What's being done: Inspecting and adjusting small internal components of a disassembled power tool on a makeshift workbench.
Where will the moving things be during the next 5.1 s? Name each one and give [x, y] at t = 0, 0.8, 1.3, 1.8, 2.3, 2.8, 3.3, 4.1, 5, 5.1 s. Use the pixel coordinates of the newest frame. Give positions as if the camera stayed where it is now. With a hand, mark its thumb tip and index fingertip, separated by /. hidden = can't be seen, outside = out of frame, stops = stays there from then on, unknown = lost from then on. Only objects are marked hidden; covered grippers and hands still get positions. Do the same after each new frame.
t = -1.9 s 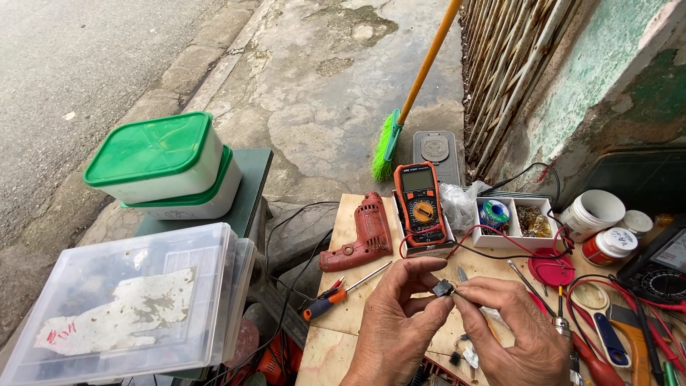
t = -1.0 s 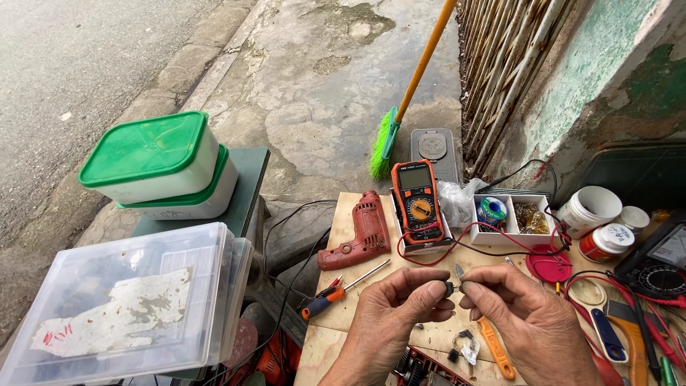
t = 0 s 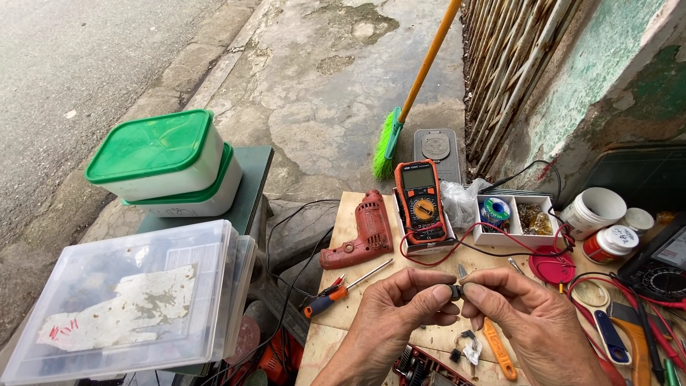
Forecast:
black plastic brush holder: [456, 292] [461, 299] [464, 297] [455, 287] [455, 288] [454, 290] [452, 285] [447, 279] [433, 291] [434, 291]
left hand: [443, 292]/[452, 284] [446, 298]/[451, 291] [450, 297]/[458, 290] [441, 285]/[454, 273] [443, 287]/[455, 275] [445, 286]/[458, 276] [440, 281]/[451, 273] [433, 276]/[440, 267] [423, 289]/[437, 275] [430, 282]/[443, 279]
right hand: [477, 299]/[465, 286] [480, 300]/[467, 295] [481, 298]/[462, 282] [478, 292]/[458, 276] [473, 297]/[459, 280] [472, 298]/[459, 283] [474, 291]/[461, 275] [468, 293]/[466, 275] [490, 279]/[480, 271] [487, 280]/[470, 276]

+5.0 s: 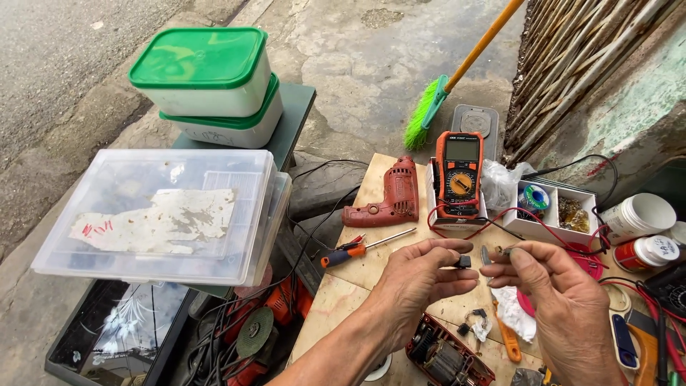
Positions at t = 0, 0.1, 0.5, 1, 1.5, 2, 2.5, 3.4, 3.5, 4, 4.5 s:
black plastic brush holder: [463, 262] [465, 262] [476, 267] [489, 273] hidden hidden hidden [521, 264] [521, 262] [525, 270] [504, 293]
small carbon brush with spring: [505, 251] [496, 254] [480, 257] hidden hidden hidden [479, 284] [447, 254] stops
small clear bag of parts: [407, 254] [407, 254] [407, 254] [407, 254] [407, 254] [407, 254] [407, 254] [407, 254] [410, 255] [424, 259] [424, 256]
left hand: [454, 257]/[468, 248] [464, 252]/[475, 253] [483, 272]/[483, 258] [482, 272]/[481, 259] [426, 245]/[425, 238] [410, 251]/[415, 250] [476, 278]/[473, 280] [445, 252]/[438, 252] [446, 236]/[441, 249] [403, 279]/[402, 253] [405, 271]/[400, 266]
right hand: [521, 261]/[510, 252] [516, 262]/[497, 256] [502, 268]/[481, 266] [491, 247]/[475, 251] [425, 297]/[429, 283] [462, 276]/[454, 268] [485, 286]/[473, 272] [531, 244]/[513, 247] [533, 242]/[518, 244] [540, 243]/[512, 247] [489, 263]/[474, 274]

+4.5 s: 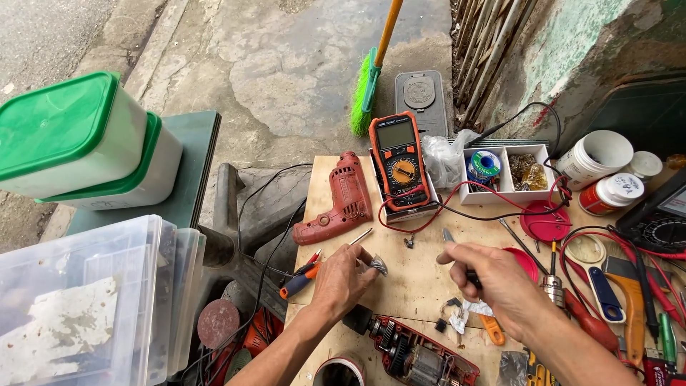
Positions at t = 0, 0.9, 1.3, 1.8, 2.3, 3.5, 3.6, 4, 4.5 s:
small clear bag of parts: [376, 265] [415, 284] [407, 285] [429, 277] [418, 272] [409, 282] stops
left hand: [374, 274]/[368, 270] [403, 247]/[407, 258] [384, 245]/[384, 241] [394, 251]/[389, 239] [399, 253]/[395, 230] [404, 259]/[406, 248] [405, 261]/[404, 251] [398, 259]/[405, 248] [402, 268]/[404, 243]
right hand: [451, 249]/[440, 264] [422, 246]/[411, 250] [414, 264]/[403, 251] [441, 245]/[433, 238] [442, 237]/[424, 232] [429, 247]/[422, 251] [428, 249]/[422, 252] [438, 238]/[427, 247] [438, 240]/[426, 246]

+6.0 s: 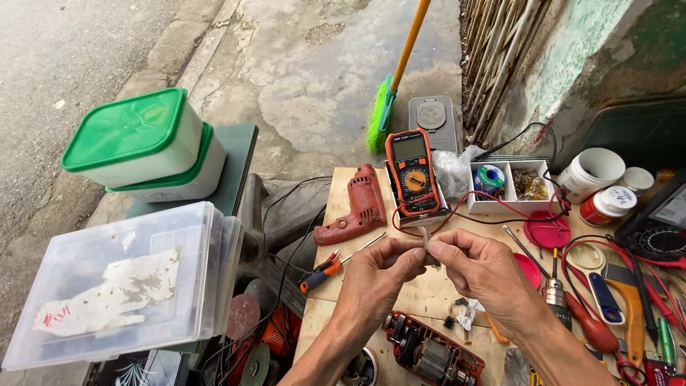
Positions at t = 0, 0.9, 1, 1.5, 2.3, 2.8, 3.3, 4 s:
left hand: [424, 256]/[426, 251] [417, 257]/[414, 262] [409, 251]/[413, 253] [414, 270]/[421, 241] [414, 258]/[424, 257] [409, 255]/[419, 258] [408, 254]/[412, 252] [408, 257]/[417, 263]

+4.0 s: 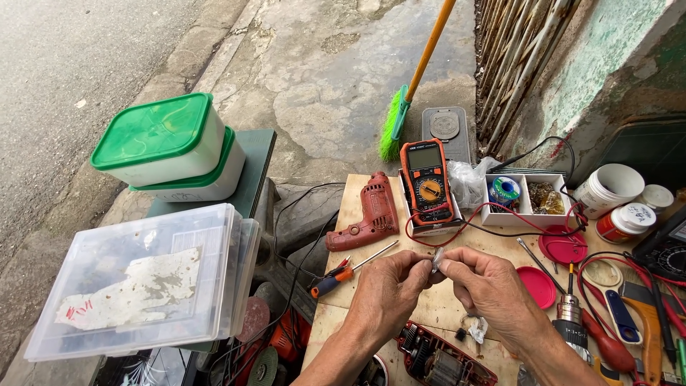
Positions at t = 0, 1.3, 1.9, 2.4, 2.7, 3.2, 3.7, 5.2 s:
small clear bag of parts: [437, 263] [437, 271] [454, 278] [453, 272] [457, 267] [444, 260] [446, 240] [442, 248]
left hand: [428, 265]/[436, 271] [431, 269]/[440, 276] [449, 277]/[456, 286] [447, 269]/[458, 278] [445, 275]/[450, 270] [431, 267]/[440, 258] [419, 250]/[436, 237] [438, 260]/[437, 242]
right hand: [447, 267]/[434, 266] [442, 264]/[432, 270] [460, 265]/[449, 275] [465, 271]/[456, 276] [467, 272]/[460, 279] [449, 270]/[447, 282] [487, 235]/[449, 233] [459, 257]/[445, 243]

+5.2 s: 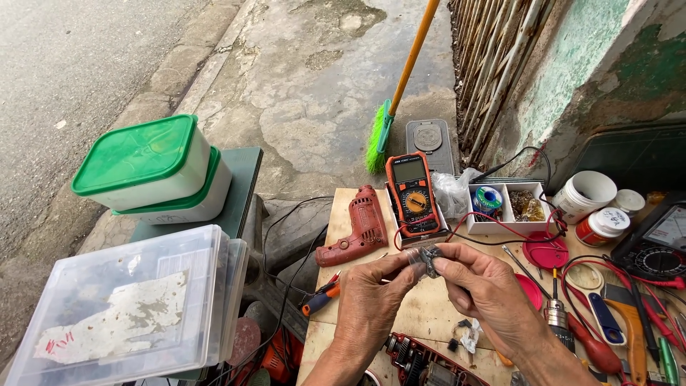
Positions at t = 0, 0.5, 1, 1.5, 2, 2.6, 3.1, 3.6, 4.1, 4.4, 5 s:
small clear bag of parts: [426, 259] [425, 259] [401, 295] [403, 305] stops
small carbon brush with spring: hidden hidden [399, 263] [416, 271] [463, 284] [525, 265] [514, 291] [472, 325] stops
black plastic brush holder: [452, 344] [452, 344] [452, 344] [452, 344] [452, 344] [452, 344] [455, 336] [459, 328] [458, 329] [461, 333] [463, 334]
left hand: [422, 272]/[420, 254] [418, 277]/[413, 269] [395, 273]/[392, 257] [415, 288]/[411, 240] [460, 301]/[456, 251] [436, 335]/[429, 330] [441, 335]/[430, 325] [468, 349]/[456, 329] [467, 345]/[456, 332] [466, 349]/[459, 334] [467, 351]/[464, 334]
right hand: [442, 267]/[429, 254] [444, 262]/[436, 250] [415, 291]/[409, 285] [446, 279]/[432, 260] [472, 294]/[457, 274] [540, 277]/[531, 264] [521, 309]/[512, 293] [485, 332]/[469, 320] [475, 333]/[468, 325] [477, 334]/[469, 330] [478, 334]/[471, 333]

